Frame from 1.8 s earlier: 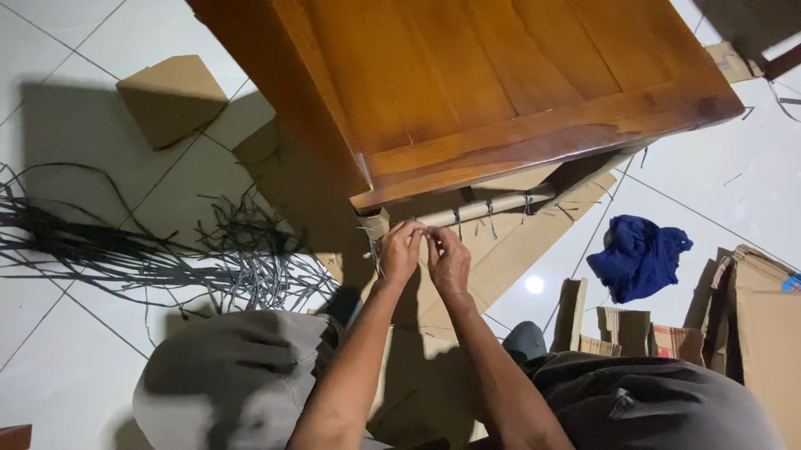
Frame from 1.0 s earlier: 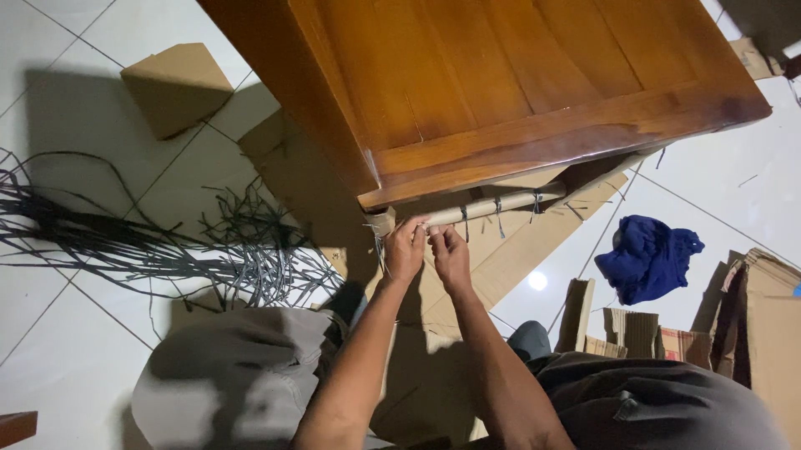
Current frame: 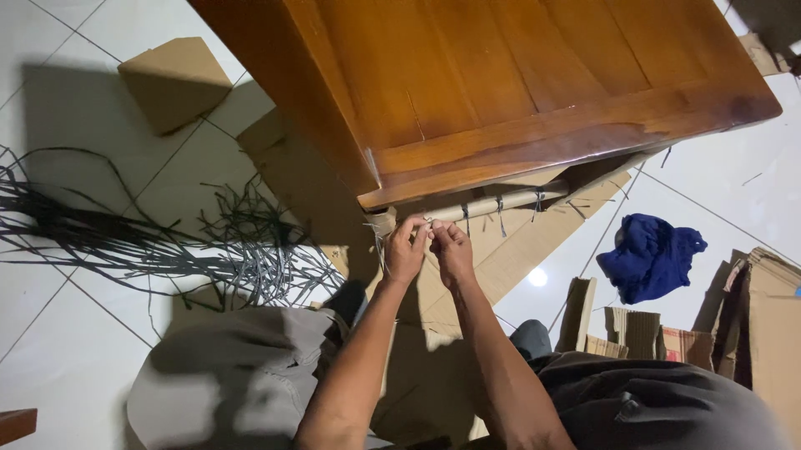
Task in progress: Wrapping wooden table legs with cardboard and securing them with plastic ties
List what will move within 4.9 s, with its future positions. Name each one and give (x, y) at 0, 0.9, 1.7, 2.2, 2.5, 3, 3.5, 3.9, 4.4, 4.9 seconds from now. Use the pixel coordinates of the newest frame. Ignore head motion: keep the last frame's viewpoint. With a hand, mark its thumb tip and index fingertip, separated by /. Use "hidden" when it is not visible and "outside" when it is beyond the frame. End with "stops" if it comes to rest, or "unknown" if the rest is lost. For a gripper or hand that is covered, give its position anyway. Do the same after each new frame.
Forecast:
left hand: (426, 226)/(426, 224) (418, 219)/(419, 219) (419, 212)/(422, 211) (421, 235)/(421, 214) (420, 231)/(426, 217) (421, 228)/(426, 225) stops
right hand: (434, 221)/(435, 229) (430, 248)/(429, 246) (432, 245)/(427, 250) (432, 243)/(428, 248) (431, 244)/(427, 248) (434, 244)/(430, 246) (432, 249)/(425, 250) (434, 240)/(432, 233) (429, 243)/(434, 228) (432, 232)/(427, 230)

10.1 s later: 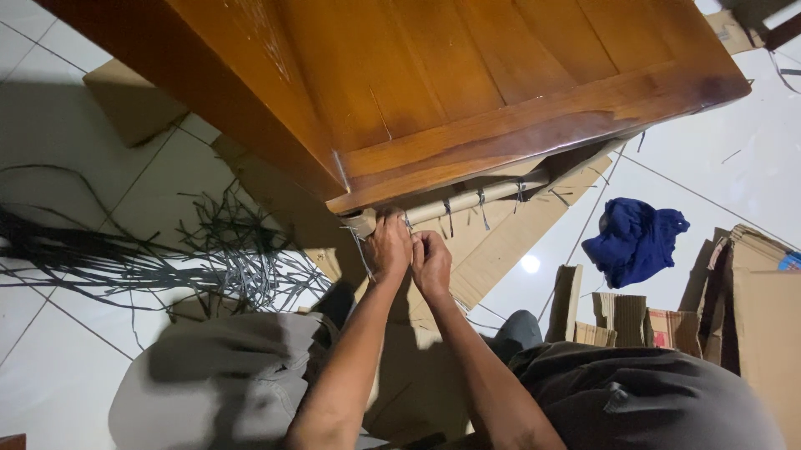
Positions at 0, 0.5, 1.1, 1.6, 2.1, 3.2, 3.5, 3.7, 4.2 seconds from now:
varnished wooden chair: (441, 95) (441, 95) (441, 95) (441, 95) (441, 95) (456, 24) (470, 16) (460, 14) (469, 9)
large flat stapled cardboard sheet: (407, 225) (407, 225) (407, 225) (407, 225) (407, 225) (407, 225) (407, 225) (407, 225) (436, 180)
thin black plastic tie: (408, 225) (411, 227) (404, 247) (404, 247) (404, 247) (404, 247) hidden hidden hidden
left hand: (400, 221)/(402, 219) (398, 232)/(405, 211) (381, 229)/(387, 233) (320, 214)/(346, 228) (306, 144)/(281, 149) (421, 65)/(395, 93) (351, 101)/(346, 90) (337, 105)/(336, 99) (326, 67)/(315, 25)
right hand: (415, 240)/(412, 241) (413, 253)/(410, 250) (427, 251)/(424, 251) (426, 225)/(432, 205) (435, 212)/(507, 178) (543, 97)/(582, 71) (516, 68)/outside (472, 34)/(482, 42) (518, 58)/(526, 55)

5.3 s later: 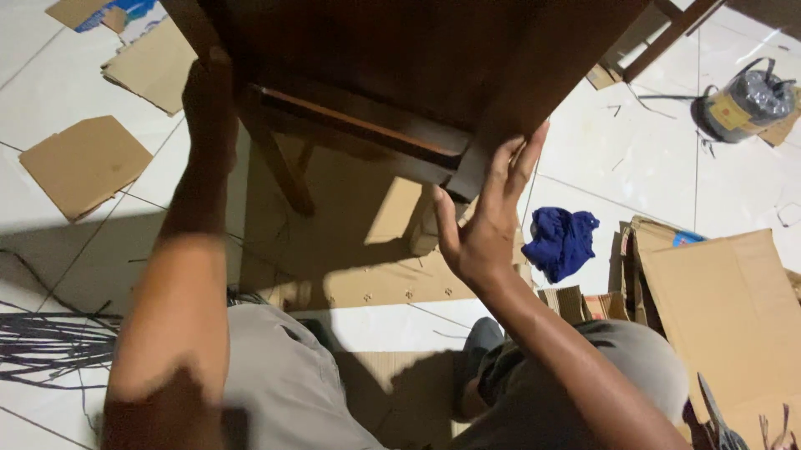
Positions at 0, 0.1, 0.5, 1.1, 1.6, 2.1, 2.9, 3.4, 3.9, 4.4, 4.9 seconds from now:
varnished wooden chair: (388, 81) (379, 78) (421, 72) (431, 72) (407, 86) (407, 93) (398, 91) stops
large flat stapled cardboard sheet: (382, 219) (379, 212) (395, 186) (412, 180) (411, 203) (411, 200) (411, 186) stops
curled corrugated cardboard piece: hidden hidden hidden hidden hidden hidden (548, 332) (534, 339) (563, 317) (526, 342) (510, 350)
left hand: (215, 54)/(231, 76) (213, 45)/(234, 58) (287, 56)/(298, 54) (365, 117)/(314, 145) (396, 184)/(412, 165) (445, 165)/(420, 163) (451, 258)/(432, 257) (471, 265)/(464, 252) (461, 262)/(456, 248) (460, 255)/(456, 242) (474, 263)/(468, 249)
right hand: (438, 185)/(511, 137) (433, 167)/(513, 117) (514, 81)/(591, 38) (569, 64)/(617, 3) (573, 39)/(607, 3) (585, 59)/(596, 19) (518, 322)/(527, 322) (541, 334)/(541, 329) (571, 322)/(577, 320) (548, 327)/(549, 322) (538, 338)/(538, 344)

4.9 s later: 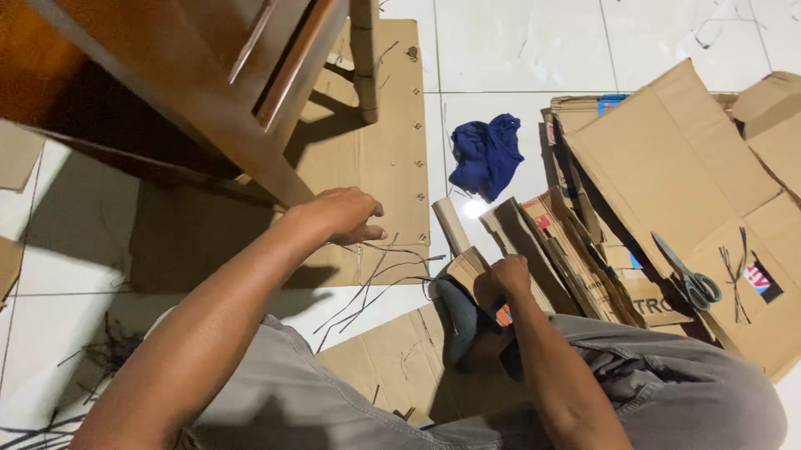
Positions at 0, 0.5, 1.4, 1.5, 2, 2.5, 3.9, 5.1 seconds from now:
curled corrugated cardboard piece: (481, 283) (484, 214) (317, 217) (314, 217) (306, 212) (304, 212) (310, 192) (310, 196)
thin black plastic tie: hidden hidden hidden hidden hidden hidden (372, 251) (392, 178)
left hand: (381, 234)/(376, 219) (390, 230)/(387, 215) (300, 229)/(275, 254) (300, 245)/(281, 239) (297, 223)/(283, 241) (302, 222)/(293, 233) (329, 182)/(324, 195) (324, 182)/(315, 186)
right hand: (499, 263)/(503, 267) (496, 226)/(508, 223) (340, 190)/(338, 205) (336, 191)/(338, 202) (320, 200)/(324, 204) (309, 217)/(309, 189) (385, 277)/(378, 260) (399, 181)/(398, 180)

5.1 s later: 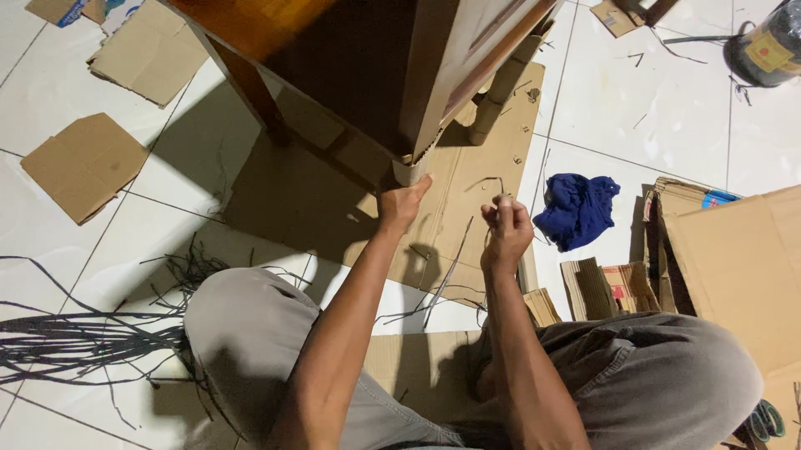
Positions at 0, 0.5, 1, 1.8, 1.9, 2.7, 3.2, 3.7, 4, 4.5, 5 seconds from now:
thin black plastic tie: (499, 194) (448, 178) (425, 181) (394, 192) (394, 191) (390, 190) (389, 194) (395, 199) (408, 202) (409, 223) (411, 223)
left hand: (431, 177)/(416, 177) (434, 195)/(413, 182) (429, 185)/(409, 168) (379, 178)/(385, 179) (384, 160)/(395, 163) (371, 148)/(382, 169) (377, 203)/(372, 208) (390, 199)/(395, 209) (397, 198)/(398, 201) (409, 210)/(408, 211) (409, 218)/(408, 219)
right hand: (505, 199)/(503, 198) (451, 185)/(454, 172) (423, 184)/(423, 162) (396, 192)/(411, 157) (396, 194)/(411, 160) (394, 194)/(409, 160) (396, 193)/(413, 160) (400, 198)/(426, 167) (429, 205)/(424, 190) (411, 231)/(404, 233) (443, 224)/(433, 224)

